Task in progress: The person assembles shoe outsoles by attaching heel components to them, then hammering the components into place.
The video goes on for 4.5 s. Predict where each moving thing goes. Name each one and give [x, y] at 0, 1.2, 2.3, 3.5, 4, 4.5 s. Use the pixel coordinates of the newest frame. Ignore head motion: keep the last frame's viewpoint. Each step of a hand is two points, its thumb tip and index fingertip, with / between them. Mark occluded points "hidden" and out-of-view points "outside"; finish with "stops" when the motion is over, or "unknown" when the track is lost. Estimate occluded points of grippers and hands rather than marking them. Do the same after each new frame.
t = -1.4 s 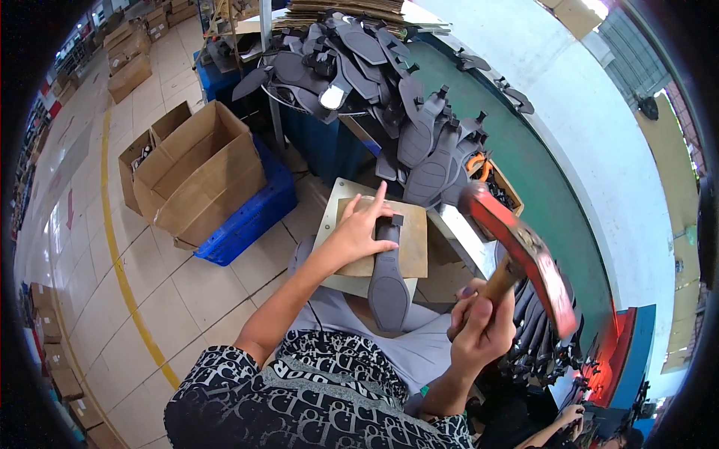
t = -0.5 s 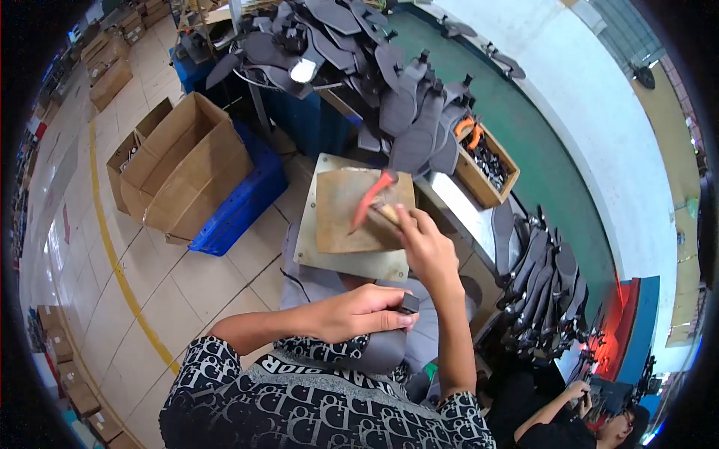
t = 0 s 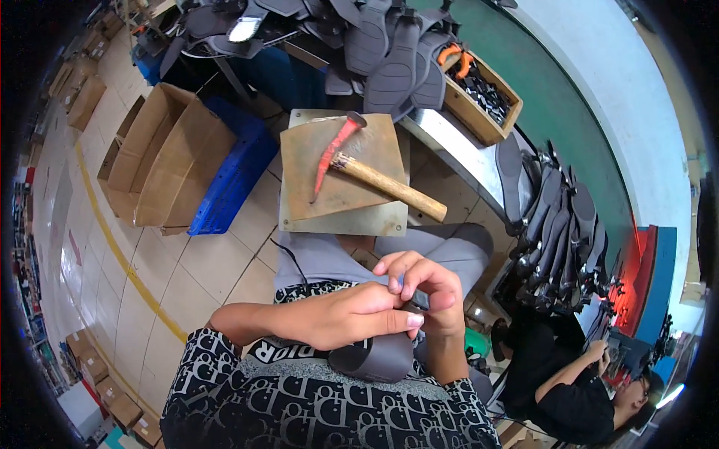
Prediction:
dark gray heeled outsole: [384, 348] [472, 391] hidden hidden hidden hidden
dark gray heeled outsole: hidden hidden [607, 205] outside hidden hidden
dark gray heeled outsole: hidden hidden hidden hidden [594, 245] [596, 188]
left hand: [419, 318]/[414, 334] [492, 346]/[519, 327] [368, 252]/[375, 249] outside [388, 22]/[396, 19] [509, 211]/[535, 166]
right hand: [455, 302]/[400, 294] [495, 391]/[499, 389] [608, 211]/[605, 219] [522, 278]/[512, 270] [575, 232]/[583, 234] [610, 180]/[604, 180]

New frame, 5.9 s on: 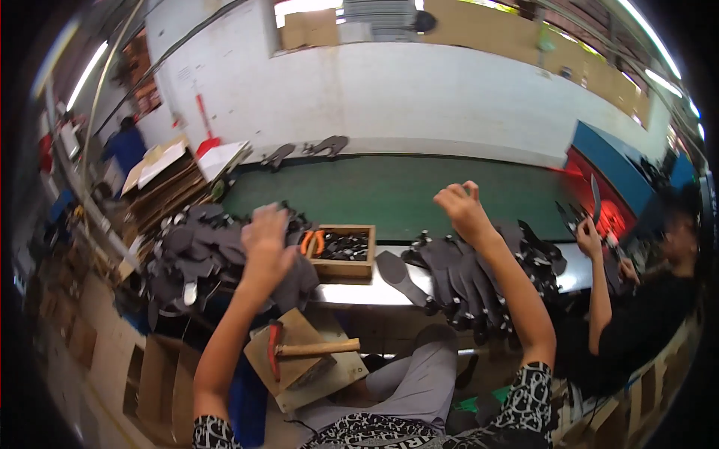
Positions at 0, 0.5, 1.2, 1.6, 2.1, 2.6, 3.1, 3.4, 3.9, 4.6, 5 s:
red-headed hammer with wooden handle: [303, 349] [300, 347] [403, 370] [439, 371] [429, 325] [423, 359] [448, 368] [452, 333] [372, 326] [288, 309] [291, 321]
dark gray heeled outsole: hidden [270, 370] [288, 362] [288, 362] [288, 362] [288, 362] [288, 362] [288, 362] [288, 362] [312, 367] [311, 369]
small black heel tip: hidden hidden hidden hidden hidden hidden hidden [369, 269] [330, 349] [283, 327] [283, 333]
left hand: [291, 253]/[279, 213] [292, 371]/[254, 337] [322, 264]/[321, 250] [342, 239]/[338, 240] [365, 340]/[371, 332] [344, 339]/[345, 330] [356, 244]/[352, 242] [358, 266]/[363, 269] [320, 352]/[333, 347] [297, 335]/[287, 327] [292, 339]/[283, 334]
right hand: [448, 211]/[440, 205] [331, 353]/[323, 336] [386, 380]/[392, 388] [423, 376]/[427, 372] [396, 340]/[392, 328] [402, 363]/[399, 364] [430, 369]/[428, 366] [425, 337]/[422, 331] [334, 350]/[335, 340] [285, 324]/[280, 317] [291, 331]/[288, 326]

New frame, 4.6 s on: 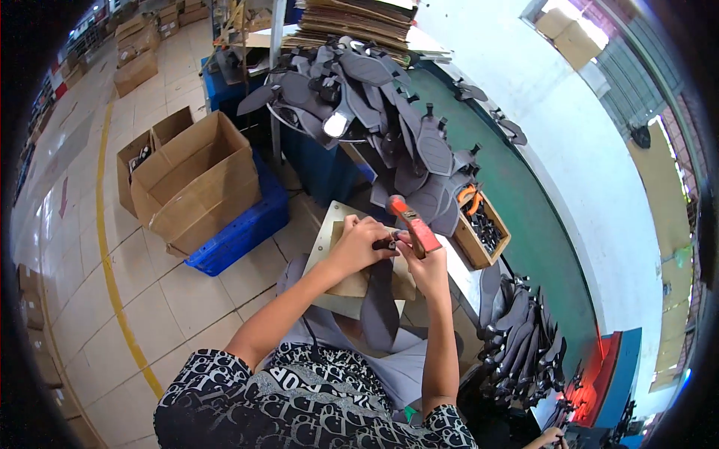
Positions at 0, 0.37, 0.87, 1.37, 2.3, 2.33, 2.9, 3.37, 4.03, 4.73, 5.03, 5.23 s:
red-headed hammer with wooden handle: [417, 233] [404, 241] [384, 252] [435, 262] [465, 258] [471, 262] [388, 281] [388, 281] [388, 281] [388, 281] [367, 271] [373, 279]
dark gray heeled outsole: [380, 294] [378, 296] [379, 302] [379, 298] [379, 300] [381, 305] [382, 392] [392, 398] hidden hidden hidden hidden
dark gray heeled outsole: hidden hidden hidden hidden hidden hidden hidden hidden hidden [534, 293] [387, 303] [350, 294]
small black heel tip: [392, 240] [385, 243] [386, 244] [387, 245] [379, 257] [382, 265] [415, 368] [429, 376] hidden hidden hidden hidden
left hand: [391, 255]/[390, 240] [386, 254]/[381, 242] [384, 251]/[383, 236] [386, 255]/[386, 241] [384, 269]/[385, 251] [384, 276]/[386, 260] [410, 384]/[412, 392] [418, 392]/[419, 394] [376, 63]/[383, 60] [480, 319]/[510, 272] [403, 307]/[413, 254] [379, 314]/[362, 239]
right hand: [404, 243]/[404, 233] [398, 251]/[399, 244] [396, 257]/[392, 245] [427, 282]/[426, 269] [435, 282]/[437, 273] [439, 280]/[444, 267] [412, 382]/[407, 354] [427, 393]/[424, 364] [482, 375]/[483, 369] [537, 306]/[538, 295] [404, 290]/[430, 271] [392, 307]/[406, 302]

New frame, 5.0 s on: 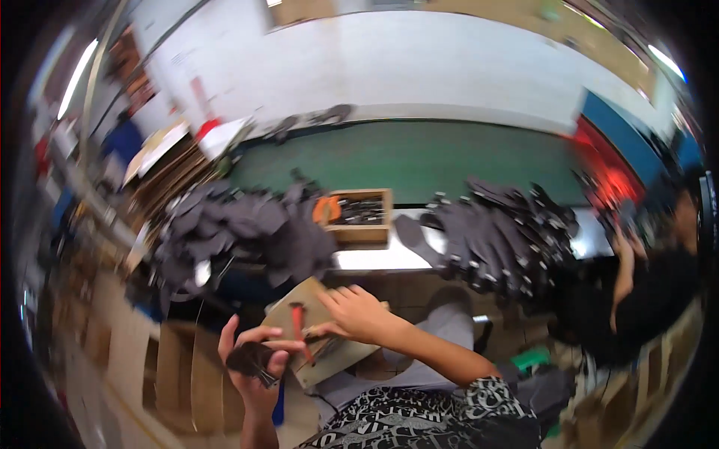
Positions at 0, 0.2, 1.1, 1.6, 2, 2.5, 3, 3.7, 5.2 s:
red-headed hammer with wooden handle: [315, 331] [338, 327] [467, 322] [445, 312] [463, 268] [419, 285] [389, 308] [391, 287] [320, 295]
dark gray heeled outsole: [253, 361] [261, 369] [336, 330] [336, 330] [336, 330] [336, 330] [336, 330] [328, 334] [333, 342]
small black heel tip: hidden hidden hidden hidden [401, 245] [343, 308] [339, 338] [322, 283] [298, 302]
left hand: [281, 352]/[245, 320] [282, 366]/[234, 334] [349, 208]/[348, 208] [340, 201]/[335, 195] [385, 245]/[390, 242] [333, 314]/[330, 302] [340, 342]/[326, 312] [327, 289]/[319, 279] [307, 307]/[299, 298]
right hand: [325, 325]/[328, 295] [351, 337]/[356, 323] [453, 324]/[460, 335] [455, 319]/[469, 319] [429, 274]/[424, 263] [356, 317]/[354, 304] [349, 347]/[348, 336] [365, 317]/[361, 310] [324, 314]/[320, 305]

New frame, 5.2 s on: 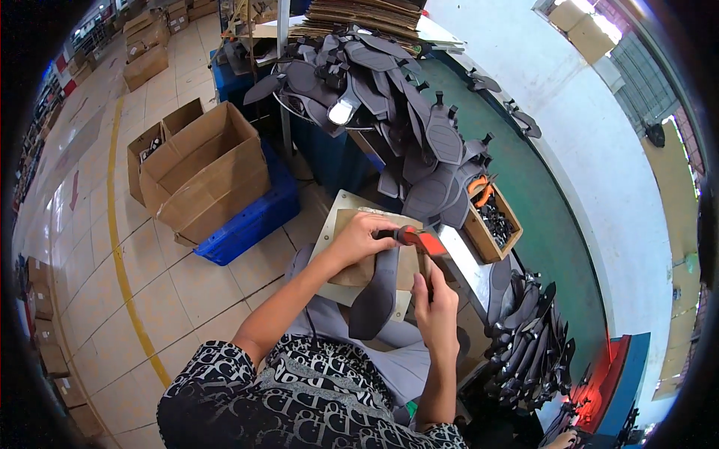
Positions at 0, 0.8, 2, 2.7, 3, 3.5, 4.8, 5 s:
red-headed hammer with wooden handle: [424, 253] [458, 257] [382, 278] stops
dark gray heeled outsole: [379, 290] [380, 289] hidden hidden hidden [389, 427] outside hidden
dark gray heeled outsole: hidden hidden hidden hidden hidden hidden [522, 300] [555, 282]
small black heel tip: [395, 233] [396, 232] hidden hidden hidden [435, 394] hidden hidden
left hand: [399, 246]/[399, 231] [393, 251]/[397, 221] [380, 414]/[377, 408] [408, 426]/[400, 407] [411, 428]/[403, 418] [434, 403]/[415, 423] [504, 305]/[514, 291] [539, 239]/[555, 224]
right hand: [422, 279]/[426, 267] [444, 280]/[448, 264] [403, 419]/[411, 411] [409, 426]/[420, 419] [421, 432]/[426, 410] [452, 398]/[424, 387] outside [476, 421]/[494, 421]

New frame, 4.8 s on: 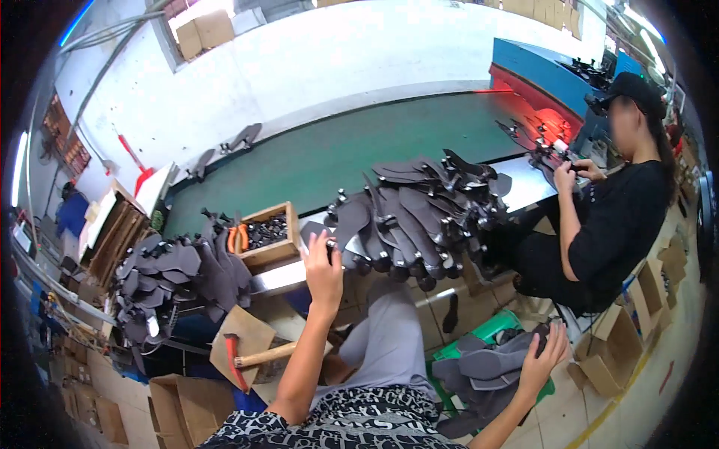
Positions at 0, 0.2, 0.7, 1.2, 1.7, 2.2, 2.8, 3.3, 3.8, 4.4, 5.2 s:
red-headed hammer with wooden handle: [258, 358] [258, 358] [253, 349] [386, 289] [400, 302] [360, 263] [361, 265] [292, 292] [240, 286] [234, 303] [230, 305]
dark gray heeled outsole: [346, 224] [274, 220] [179, 363] [251, 339] [254, 340] [254, 340] [254, 340] [254, 340] [267, 337] [286, 340] [284, 341]
small black heel tip: hidden hidden hidden hidden hidden hidden [269, 220] [257, 317] [229, 312] [242, 318] [241, 317]
left hand: [339, 248]/[329, 233] [243, 223]/[227, 208] [130, 356]/[130, 337] [212, 327]/[203, 309] [281, 232]/[276, 230] [281, 232]/[279, 227] [268, 228]/[267, 219] [254, 334]/[241, 313] [236, 312]/[229, 308] [250, 320]/[244, 314] [249, 319]/[239, 312]
right hand: [540, 336]/[553, 324] [445, 324]/[454, 305] [257, 356]/[259, 349] [370, 303]/[372, 307] [385, 314]/[394, 321] [342, 274]/[340, 276] [342, 276]/[339, 261] [267, 319]/[264, 308] [244, 307]/[243, 302] [242, 315]/[238, 310] [240, 311]/[237, 301]

